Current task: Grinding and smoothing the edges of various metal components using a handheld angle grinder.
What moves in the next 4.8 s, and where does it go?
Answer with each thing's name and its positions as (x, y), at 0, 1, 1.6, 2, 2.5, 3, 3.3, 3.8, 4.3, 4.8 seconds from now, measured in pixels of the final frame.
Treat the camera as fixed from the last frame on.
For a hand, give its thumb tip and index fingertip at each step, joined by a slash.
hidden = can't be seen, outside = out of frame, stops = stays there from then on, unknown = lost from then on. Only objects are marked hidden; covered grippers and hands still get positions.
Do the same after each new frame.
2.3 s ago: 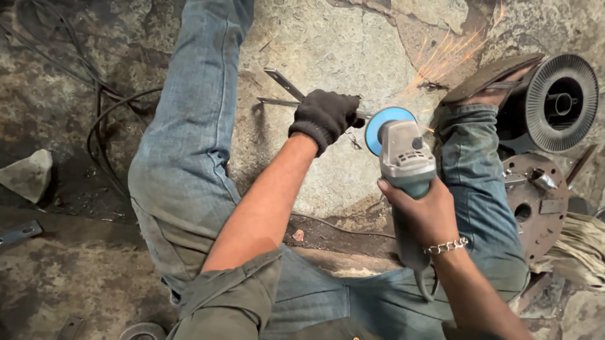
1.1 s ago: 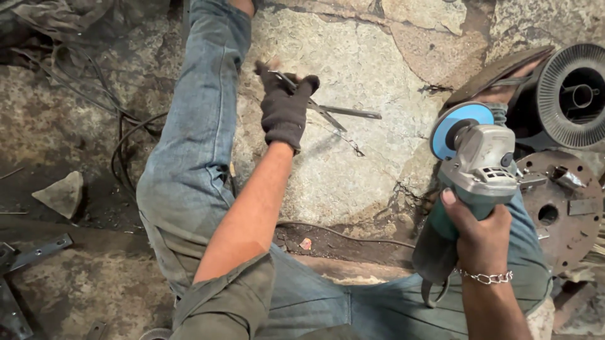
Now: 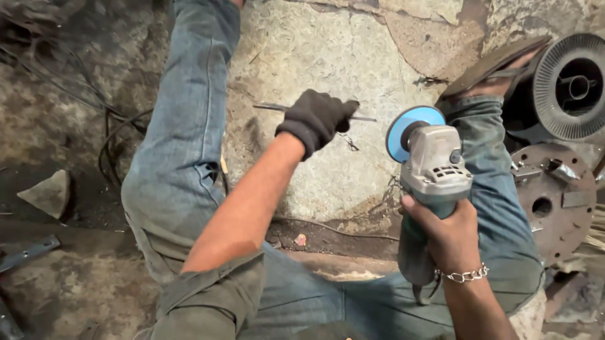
angle grinder with blue disc: (433, 189) (406, 186) (420, 201) (411, 192) (408, 183) (433, 191) (447, 209) (444, 206) (455, 201) (454, 200)
cross-shaped metal bracket: (314, 112) (307, 121) (314, 122) (312, 124) (309, 121) (311, 121) (312, 117) (320, 140) (312, 138) (310, 105)
left hand: (346, 119)/(349, 110) (353, 118)/(341, 118) (355, 122)/(344, 119) (356, 121)/(345, 119) (355, 121)/(344, 120) (358, 129)/(343, 126) (355, 136)/(355, 96) (352, 146)/(357, 131) (341, 157)/(350, 152) (351, 100)/(358, 75)
right hand: (409, 203)/(418, 191) (385, 193)/(392, 189) (408, 192)/(405, 198) (397, 188)/(396, 194) (383, 195)/(407, 188) (410, 198)/(426, 197) (430, 207)/(433, 205) (428, 207)/(430, 203) (439, 197)/(440, 192) (438, 201)/(438, 196)

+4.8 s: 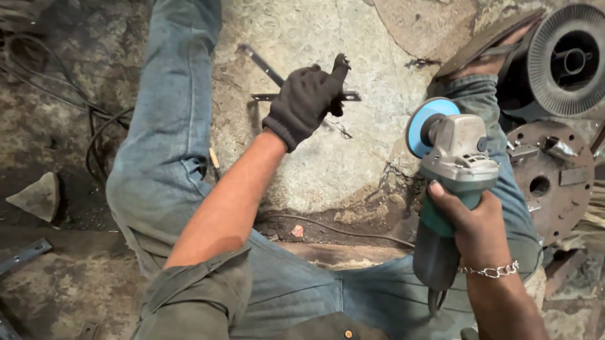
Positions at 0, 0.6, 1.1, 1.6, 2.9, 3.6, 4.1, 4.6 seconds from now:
angle grinder with blue disc: (453, 187) (415, 185) (398, 184) (407, 188) (408, 188) (411, 185) (413, 184) (417, 181)
cross-shaped metal bracket: (298, 96) (304, 109) (304, 111) stops
left hand: (340, 88)/(345, 61) (356, 126)/(341, 111) (353, 119)/(346, 114) (353, 119)/(345, 114) (355, 120)/(346, 116) (349, 120)/(344, 113) (348, 122)/(347, 106) (349, 124)/(349, 108)
right hand: (437, 190)/(437, 184) (396, 189)/(402, 185) (376, 192)/(386, 190) (384, 196)/(394, 194) (387, 190)/(396, 192) (413, 173)/(396, 187) (411, 169)/(399, 186) (407, 171)/(401, 185)

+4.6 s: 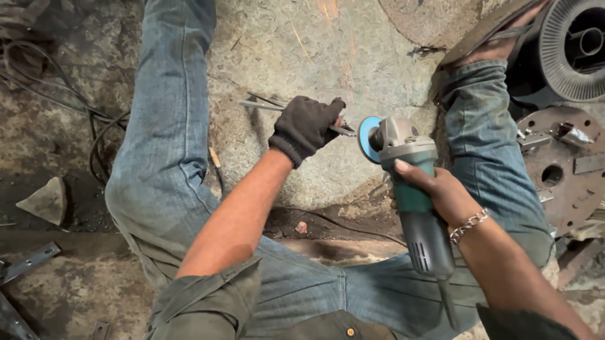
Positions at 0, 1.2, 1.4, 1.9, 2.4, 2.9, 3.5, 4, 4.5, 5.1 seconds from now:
angle grinder with blue disc: (413, 178) (418, 180) (391, 179) (379, 172) (389, 169) (375, 165) (395, 163) (380, 156) (386, 150) (383, 159)
cross-shaped metal bracket: (298, 113) (278, 109) stops
left hand: (342, 121)/(341, 105) (332, 125)/(326, 104) (332, 120)/(328, 93) (333, 121)/(330, 95) (331, 117)/(325, 95) (329, 119)/(328, 95) (320, 105)/(318, 74) (320, 104)/(322, 72) (312, 110)/(321, 89) (321, 121)/(324, 96)
right hand: (402, 168)/(398, 183) (398, 189)/(403, 181) (367, 193)/(384, 177) (350, 185)/(379, 166) (358, 184)/(380, 167) (348, 178)/(365, 162) (367, 177)/(386, 162) (351, 171)/(376, 152) (360, 165)/(379, 147) (358, 172)/(373, 159)

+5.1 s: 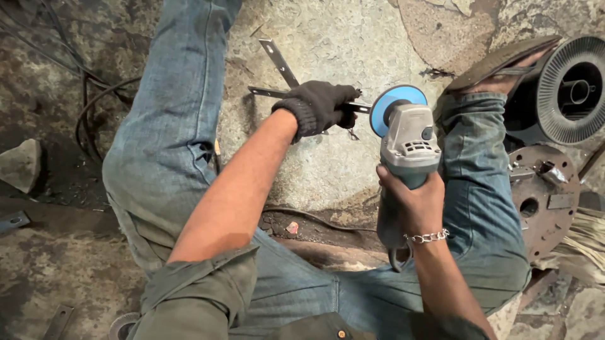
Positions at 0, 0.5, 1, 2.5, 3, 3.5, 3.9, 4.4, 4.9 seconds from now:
angle grinder with blue disc: (408, 165) (405, 167) (397, 162) (435, 185) (433, 189) stops
cross-shaped metal bracket: (304, 99) (297, 98) (298, 99) (287, 93) (292, 92) (307, 111) (308, 113) (309, 116) (310, 108)
left hand: (350, 118)/(355, 95) (346, 121)/(350, 99) (350, 121)/(353, 99) (285, 79)/(237, 39) (301, 67)/(296, 53) (347, 99)/(356, 65) (359, 109)/(365, 76) (338, 110)/(337, 85) (278, 92)/(267, 73)
right hand: (382, 174)/(396, 165) (375, 174)/(398, 161) (366, 168)/(399, 151) (409, 187)/(425, 177) (406, 191)/(423, 181) (406, 187)/(421, 179) stops

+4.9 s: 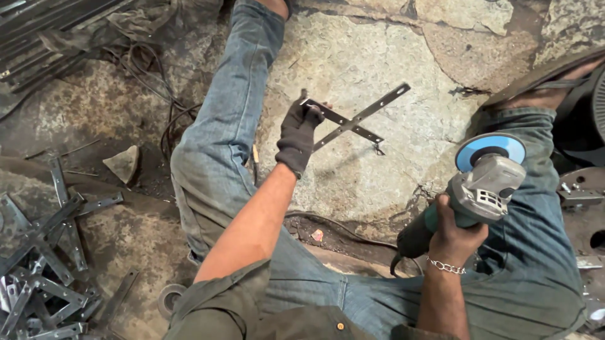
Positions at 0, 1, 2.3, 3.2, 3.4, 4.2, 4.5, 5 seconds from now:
angle grinder with blue disc: (470, 202) (465, 189) stops
cross-shaped metal bracket: (349, 125) (328, 112) (331, 112) (341, 112) (342, 115) (337, 109) (328, 108) (332, 97)
left hand: (319, 110)/(310, 95) (364, 96)/(353, 62) (374, 90)/(371, 72) (370, 98)/(365, 68) (373, 104)/(377, 73) (363, 107)/(364, 83) (314, 87)/(321, 72) (306, 96)/(299, 65)
right hand: (442, 198)/(459, 192) (440, 193)/(455, 184) (442, 194)/(460, 187) (436, 189)/(455, 180) stops

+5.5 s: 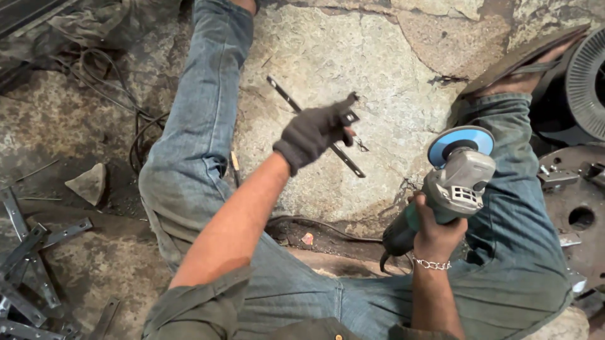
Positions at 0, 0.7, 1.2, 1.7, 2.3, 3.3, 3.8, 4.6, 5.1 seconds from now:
angle grinder with blue disc: (448, 194) (433, 177) (422, 190) (417, 192) (419, 195) (417, 199) (422, 198) (435, 208) (405, 197)
left hand: (348, 128)/(353, 103) (362, 132)/(358, 106) (360, 130)/(359, 111) (361, 135)/(360, 109) (355, 128)/(361, 114) (357, 130)/(360, 115) (354, 128)/(359, 113) (360, 138)/(357, 123) (366, 146)/(364, 130)
right hand: (421, 198)/(437, 188) (413, 185)/(420, 175) (401, 204)/(419, 198) (394, 204)/(409, 202) (397, 201)/(409, 198) (396, 207)/(405, 204) (401, 204)/(410, 203) (414, 207)/(419, 208) (378, 209)/(403, 192)

